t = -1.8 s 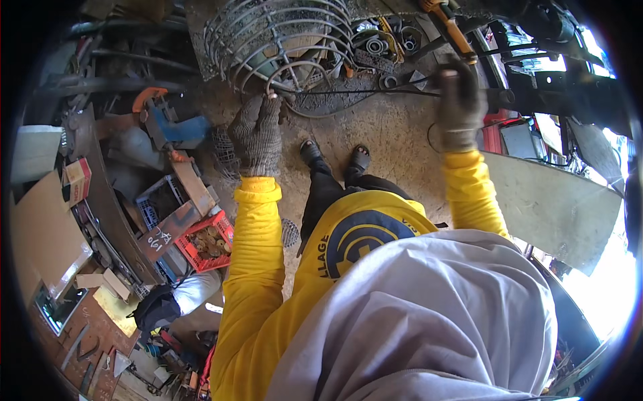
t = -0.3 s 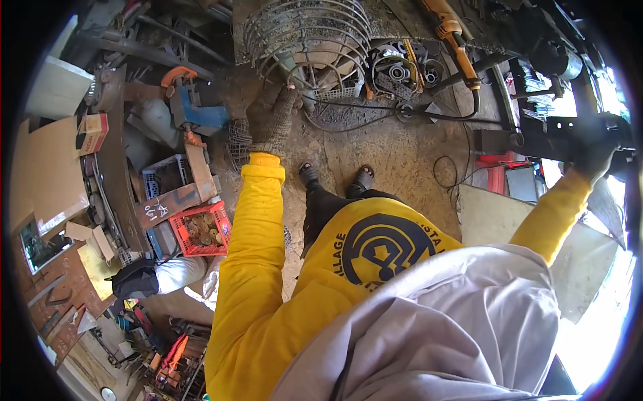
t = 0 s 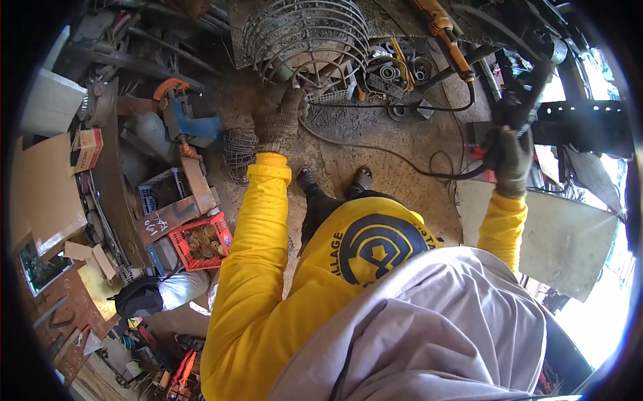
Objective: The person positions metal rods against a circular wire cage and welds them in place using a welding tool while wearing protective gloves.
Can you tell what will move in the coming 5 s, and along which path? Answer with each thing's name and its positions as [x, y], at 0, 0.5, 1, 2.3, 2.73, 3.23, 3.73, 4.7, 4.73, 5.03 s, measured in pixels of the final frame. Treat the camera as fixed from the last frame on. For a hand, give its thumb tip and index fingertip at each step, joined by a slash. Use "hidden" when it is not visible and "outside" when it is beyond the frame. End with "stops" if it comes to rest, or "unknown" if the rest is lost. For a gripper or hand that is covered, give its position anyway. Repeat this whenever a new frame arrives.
domed wire cage: [307, 42] [310, 59] [310, 63] [312, 61] [312, 60] [313, 60] [313, 59] stops
welding electrode holder with cable: [524, 102] [466, 98] [449, 92] [440, 87] [443, 85] [442, 85] [442, 84] [458, 84] [460, 85] [450, 86]
left hand: [298, 86]/[299, 81] [299, 89]/[303, 87] [300, 89]/[299, 85] [296, 92]/[296, 88] [299, 92]/[299, 90] [299, 89]/[298, 88] [299, 90]/[300, 89] [281, 103]/[273, 99] [280, 103]/[273, 98] [304, 89]/[300, 85]
right hand: [509, 122]/[508, 111] [441, 133]/[447, 118] [429, 127]/[440, 102] [423, 125]/[432, 99] [423, 124]/[433, 98] [423, 125]/[434, 97] [423, 125]/[434, 97] [434, 123]/[444, 102] [436, 124]/[444, 103] [428, 125]/[437, 100]

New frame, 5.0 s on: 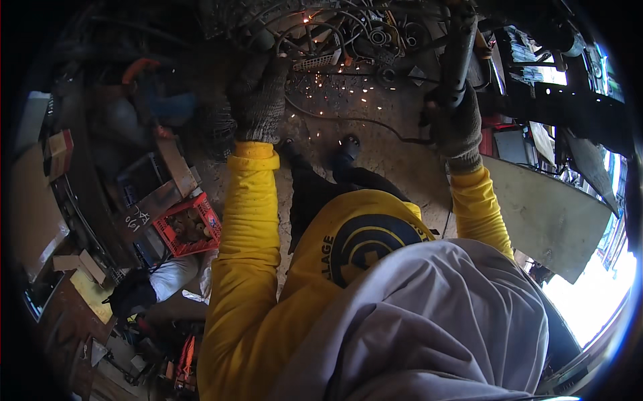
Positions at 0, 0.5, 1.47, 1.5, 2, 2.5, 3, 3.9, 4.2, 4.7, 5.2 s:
domed wire cage: [299, 24] [300, 23] [304, 24] [304, 23] [304, 23] [301, 22] [298, 23] [299, 23] [298, 23] [305, 25] [291, 8]
welding electrode holder with cable: [458, 60] [454, 60] [476, 64] [475, 63] [457, 61] [453, 59] [465, 61] [449, 58] [447, 57] [476, 66] [579, 103]
left hand: [283, 59]/[278, 54] [285, 61]/[285, 60] [290, 62]/[288, 57] [290, 62]/[288, 57] [289, 60]/[281, 53] [289, 60]/[284, 57] [299, 56]/[296, 52] [285, 58]/[280, 57] [284, 61]/[278, 59] [287, 67]/[283, 64] [277, 66]/[273, 59]
right hand: [430, 101]/[441, 73] [428, 101]/[440, 73] [440, 99]/[453, 76] [441, 99]/[452, 76] [432, 102]/[444, 74] [428, 102]/[442, 74] [430, 105]/[438, 78] [423, 100]/[436, 73] [422, 101]/[438, 70] [440, 98]/[451, 79] [562, 86]/[570, 83]

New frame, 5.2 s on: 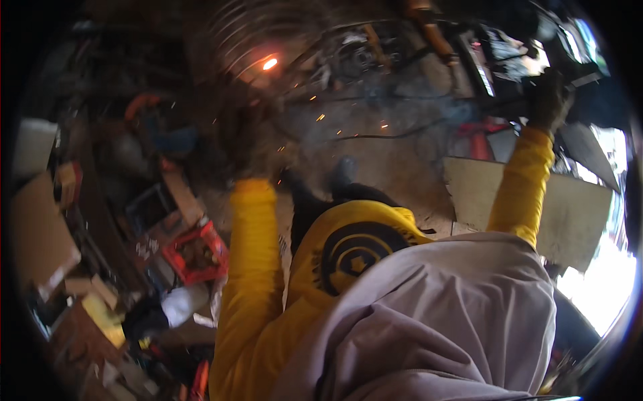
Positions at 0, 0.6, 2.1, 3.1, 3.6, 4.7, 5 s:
domed wire cage: [263, 48] [270, 38] [247, 64] [249, 63] [251, 60] [250, 62] [261, 74]
welding electrode holder with cable: [558, 82] [541, 26] hidden hidden hidden hidden hidden
left hand: [259, 104]/[255, 98] [244, 112]/[238, 115] [258, 103]/[259, 92] [264, 105]/[248, 101] [262, 107]/[247, 107] [257, 108]/[243, 100] [243, 101]/[261, 98]
right hand: [537, 69]/[545, 64] [539, 30]/[549, 40] [301, 84]/[306, 70] [292, 95]/[301, 68] [303, 94]/[314, 79] [313, 88]/[319, 69] [323, 79]/[302, 81]

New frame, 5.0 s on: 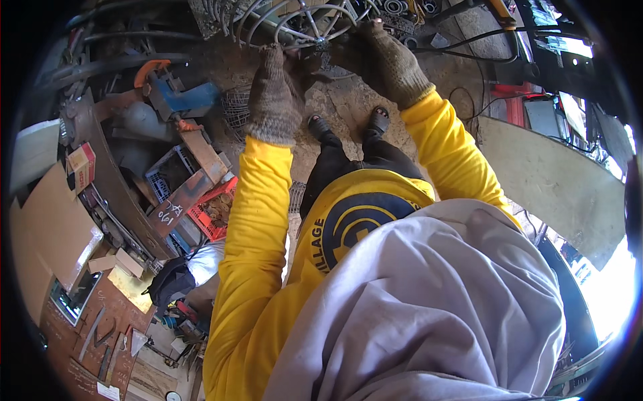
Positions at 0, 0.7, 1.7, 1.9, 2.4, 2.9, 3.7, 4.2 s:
domed wire cage: [301, 14] [295, 20] outside stops
left hand: [273, 48]/[293, 45] [265, 43]/[284, 35] [290, 176]/[292, 183] [305, 205]/[302, 205] [317, 154]/[314, 153] [289, 217]/[286, 212] [299, 203]/[296, 199] [304, 178]/[300, 177]
right hand: [371, 26]/[343, 27] [356, 20]/[336, 21] [423, 128]/[422, 117] [437, 161]/[439, 155] [425, 110]/[421, 115] [423, 173]/[422, 176] [416, 160]/[417, 165] [417, 118]/[418, 125]

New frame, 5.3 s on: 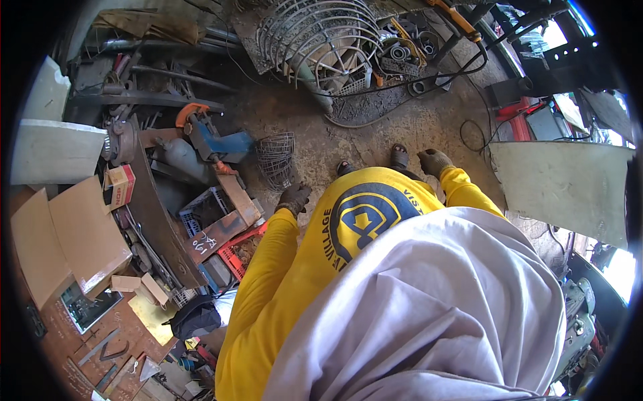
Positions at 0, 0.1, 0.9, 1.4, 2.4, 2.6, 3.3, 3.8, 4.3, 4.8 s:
left hand: [311, 188]/[307, 190] [311, 191]/[306, 191] [314, 178]/[308, 172] [313, 172]/[308, 161] [342, 216]/[339, 217] [337, 211]/[333, 210] [316, 209]/[313, 206] [310, 205]/[306, 201] [310, 205]/[311, 205] [316, 201]/[312, 198]
right hand: [419, 153]/[421, 159] [419, 154]/[421, 161] [428, 157]/[429, 164] [421, 163]/[424, 166] [433, 126]/[435, 133] [429, 128]/[433, 135] [426, 150]/[429, 155] [421, 157]/[425, 157] [423, 154]/[427, 158] [425, 147]/[428, 153]

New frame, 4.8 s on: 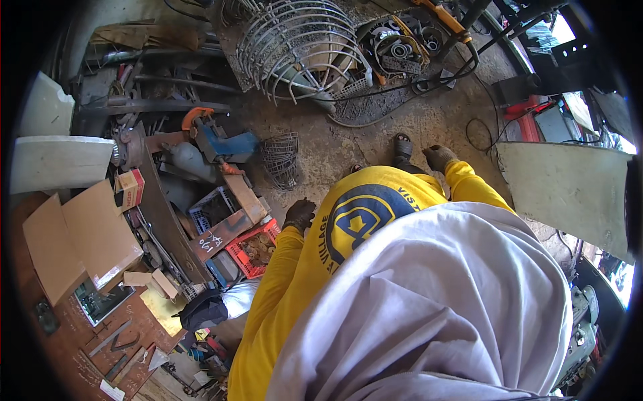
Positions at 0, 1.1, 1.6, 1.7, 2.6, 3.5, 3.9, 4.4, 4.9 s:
left hand: [314, 204]/[311, 201] [317, 203]/[316, 202] [320, 204]/[317, 202] [321, 205]/[318, 202] [326, 208]/[322, 203] [327, 207]/[323, 204] [329, 210]/[325, 204] [327, 206]/[324, 200] [323, 208]/[323, 207]
right hand: [423, 151]/[427, 156] [421, 139]/[426, 147] [422, 141]/[427, 149] [422, 142]/[427, 149] [423, 142]/[428, 150] [425, 140]/[431, 149] [423, 140]/[429, 149] [424, 144]/[429, 150] [416, 136]/[419, 143]

